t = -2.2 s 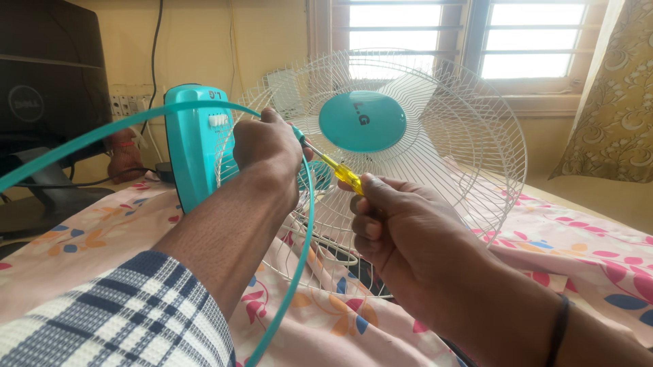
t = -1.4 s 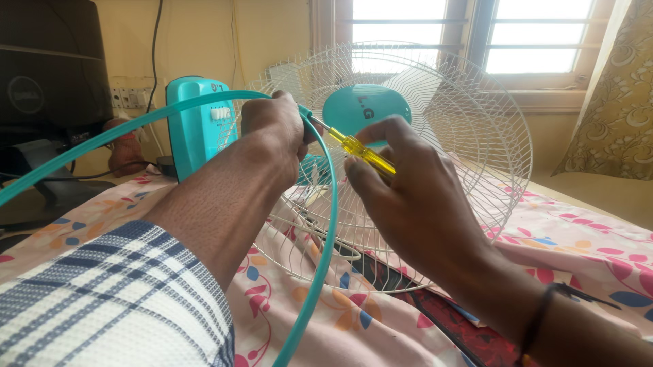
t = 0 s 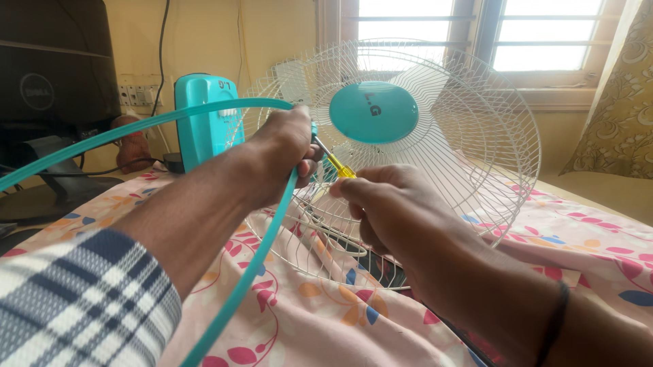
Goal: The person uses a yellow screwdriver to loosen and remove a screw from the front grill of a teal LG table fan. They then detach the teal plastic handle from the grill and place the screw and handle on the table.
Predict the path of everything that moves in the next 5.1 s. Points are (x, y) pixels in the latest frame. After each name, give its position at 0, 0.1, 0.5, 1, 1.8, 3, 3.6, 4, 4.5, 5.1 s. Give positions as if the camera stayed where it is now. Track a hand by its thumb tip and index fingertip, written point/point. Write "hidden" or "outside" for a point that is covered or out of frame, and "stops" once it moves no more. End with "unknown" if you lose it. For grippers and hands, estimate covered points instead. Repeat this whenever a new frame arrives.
yellow screwdriver: (345, 173) (342, 171) (345, 168) (346, 159) (364, 186) (388, 168) (388, 182) (399, 134) (382, 130) (379, 139)
teal plastic fan grill ring: (311, 128) (317, 128) (322, 122) (327, 121) (341, 119) (364, 110) (350, 120) (332, 103) (325, 106) (328, 117)
left hand: (300, 112)/(310, 138) (307, 107)/(313, 137) (311, 100)/(323, 135) (312, 100)/(329, 134) (328, 92)/(346, 124) (367, 124)/(353, 99) (347, 106)/(341, 115) (325, 82)/(328, 100) (320, 89)/(321, 110) (319, 97)/(324, 120)
right hand: (342, 188)/(340, 198) (330, 187)/(340, 202) (356, 154)/(334, 184) (341, 168)/(352, 188) (354, 165)/(344, 186) (366, 167)/(365, 188) (372, 161)/(370, 197) (401, 145)/(395, 144) (398, 122)/(398, 148) (389, 129)/(393, 152)

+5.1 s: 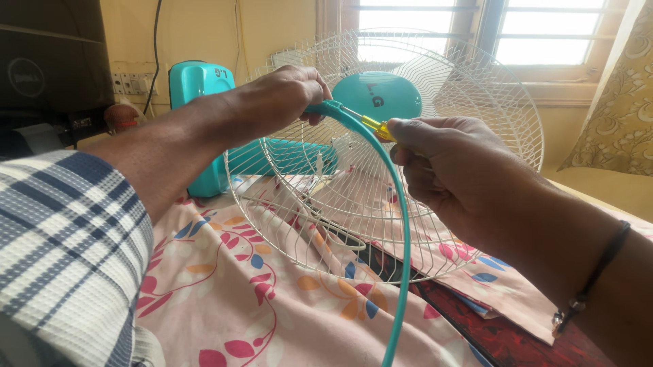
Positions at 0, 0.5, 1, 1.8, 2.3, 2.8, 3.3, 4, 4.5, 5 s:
yellow screwdriver: (383, 129) (385, 131) (387, 139) (391, 139) (392, 133) (412, 123) (396, 127) (406, 116) (405, 110) (395, 123)
teal plastic fan grill ring: (330, 107) (335, 119) (339, 113) (348, 110) (352, 113) (357, 108) (360, 102) (351, 96) (354, 85) (357, 74)
left hand: (320, 87)/(325, 111) (337, 108)/(323, 131) (338, 99)/(330, 123) (346, 89)/(340, 108) (346, 93)/(349, 109) (348, 87)/(356, 100) (350, 85)/(356, 101) (353, 79)/(350, 93) (341, 89)/(360, 79) (353, 80)/(356, 65)
right hand: (393, 120)/(397, 143) (384, 137)/(385, 134) (394, 139)/(372, 158) (404, 129)/(382, 158) (399, 128)/(391, 154) (407, 131)/(416, 116) (402, 133)/(403, 150) (405, 122)/(399, 103) (413, 109)/(399, 123) (392, 119)/(374, 135)

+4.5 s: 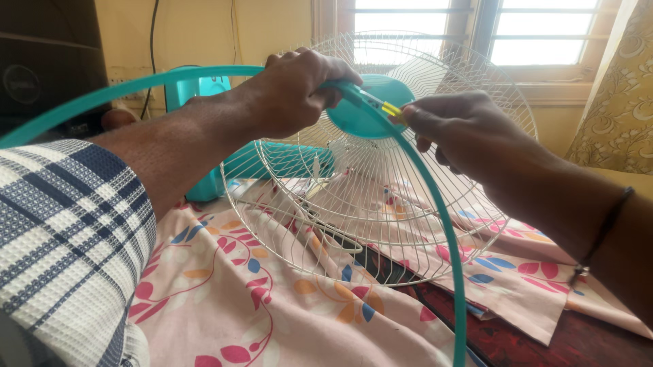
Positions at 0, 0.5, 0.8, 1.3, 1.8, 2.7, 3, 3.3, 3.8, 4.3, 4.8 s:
yellow screwdriver: (398, 114) (387, 127) (386, 149) (377, 168) (437, 95) (408, 124) (412, 130) (419, 133) (481, 273) (468, 291) (466, 300)
teal plastic fan grill ring: (348, 90) (351, 78) (373, 90) (365, 106) (379, 125) (369, 149) (370, 151) (367, 146) (351, 127) (354, 123) (360, 108)
left hand: (335, 94)/(353, 84) (347, 85)/(350, 69) (352, 81)/(335, 38) (366, 108)/(370, 120) (373, 138)/(371, 118) (366, 133)/(374, 157) (364, 140)/(365, 147) (361, 139)/(358, 148) (345, 134)/(340, 139) (348, 127)/(344, 128) (348, 99)/(368, 116)
right hand: (406, 113)/(392, 127) (385, 123)/(367, 139) (370, 141)/(365, 156) (355, 166)/(347, 178) (408, 110)/(400, 108) (380, 145)/(381, 148) (381, 144)/(381, 149) (396, 135)/(392, 146) (462, 263)/(471, 258) (455, 290)/(455, 274) (401, 114)/(390, 112)

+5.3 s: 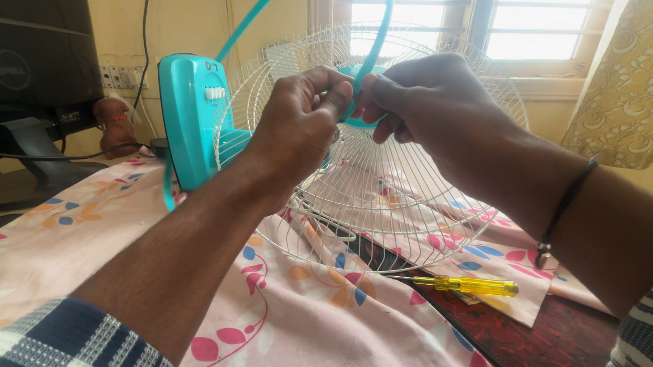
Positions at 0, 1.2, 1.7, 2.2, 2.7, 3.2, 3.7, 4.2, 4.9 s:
teal plastic fan grill ring: (355, 97) (359, 103) (361, 104) (360, 100) (362, 98) (362, 98) (362, 101) (370, 100) (377, 92)
left hand: (350, 89)/(363, 99) (353, 94)/(362, 90) (357, 93)/(363, 93) (355, 87)/(367, 92) (357, 84)/(367, 89) (357, 86)/(365, 89) (355, 89)/(366, 92) (363, 91)/(371, 98) (371, 112)/(391, 79)
right hand: (367, 89)/(364, 116) (363, 103)/(362, 125) (376, 99)/(370, 120) (371, 106)/(366, 119) (369, 97)/(364, 119) (372, 96)/(364, 116) (375, 107)/(370, 121) (379, 93)/(376, 118) (392, 78)/(377, 101)

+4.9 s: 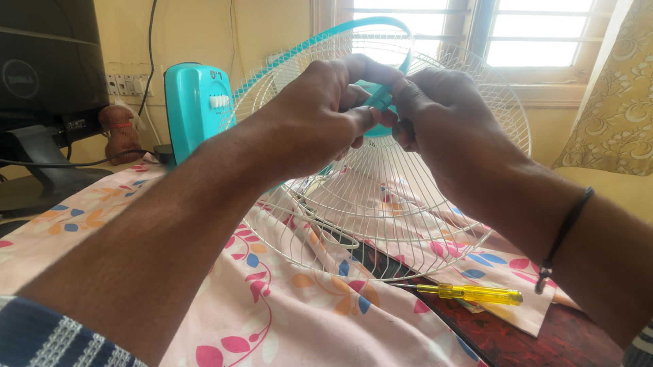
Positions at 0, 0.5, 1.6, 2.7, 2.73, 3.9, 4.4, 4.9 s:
yellow screwdriver: (459, 292) (459, 292) (457, 253) (369, 146) (370, 147) (387, 142) (386, 152) (387, 145)
teal plastic fan grill ring: (381, 99) (371, 99) (321, 84) (334, 91) (334, 90) (360, 73) (354, 84) (357, 86)
left hand: (375, 118)/(395, 86) (362, 109)/(366, 83) (310, 51)/(328, 84) (316, 83)/(340, 82) (317, 82)/(341, 82) (358, 49)/(357, 61) (348, 55)/(370, 58) (345, 64)/(381, 70)
right hand: (396, 85)/(381, 107) (389, 86)/(381, 110) (445, 261)/(449, 257) (376, 141)/(364, 159) (377, 141)/(362, 158) (395, 119)/(368, 133) (379, 124)/(368, 136) (389, 130)/(365, 147)

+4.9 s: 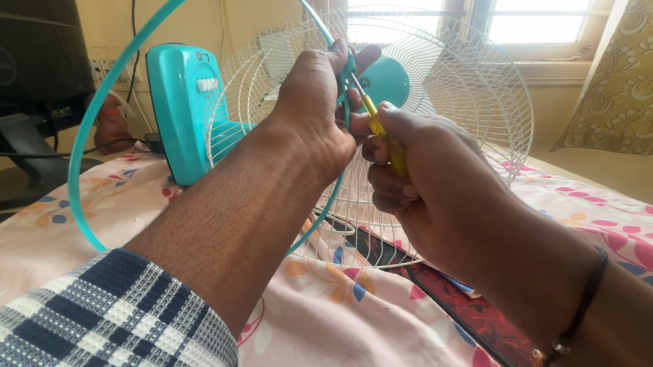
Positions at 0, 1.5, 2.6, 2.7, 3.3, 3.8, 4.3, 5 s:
yellow screwdriver: (377, 125) (376, 125) (377, 144) (374, 144) (342, 130) (338, 128) (357, 157) (348, 135)
teal plastic fan grill ring: (348, 66) (349, 63) (336, 84) (334, 88) (305, 103) (310, 105) (318, 98) (319, 97)
left hand: (334, 43)/(373, 49) (333, 38)/(377, 46) (318, 67)/(348, 70) (319, 62)/(337, 66) (274, 85)/(304, 83) (251, 109)/(276, 105) (247, 116)/(268, 112) (304, 83)/(324, 80)
right hand: (381, 112)/(357, 130) (388, 114)/(361, 131) (373, 115)/(359, 146) (369, 120)/(357, 152) (331, 129)/(344, 128) (344, 135)/(346, 160) (343, 136)/(347, 142) (338, 140)/(351, 151)

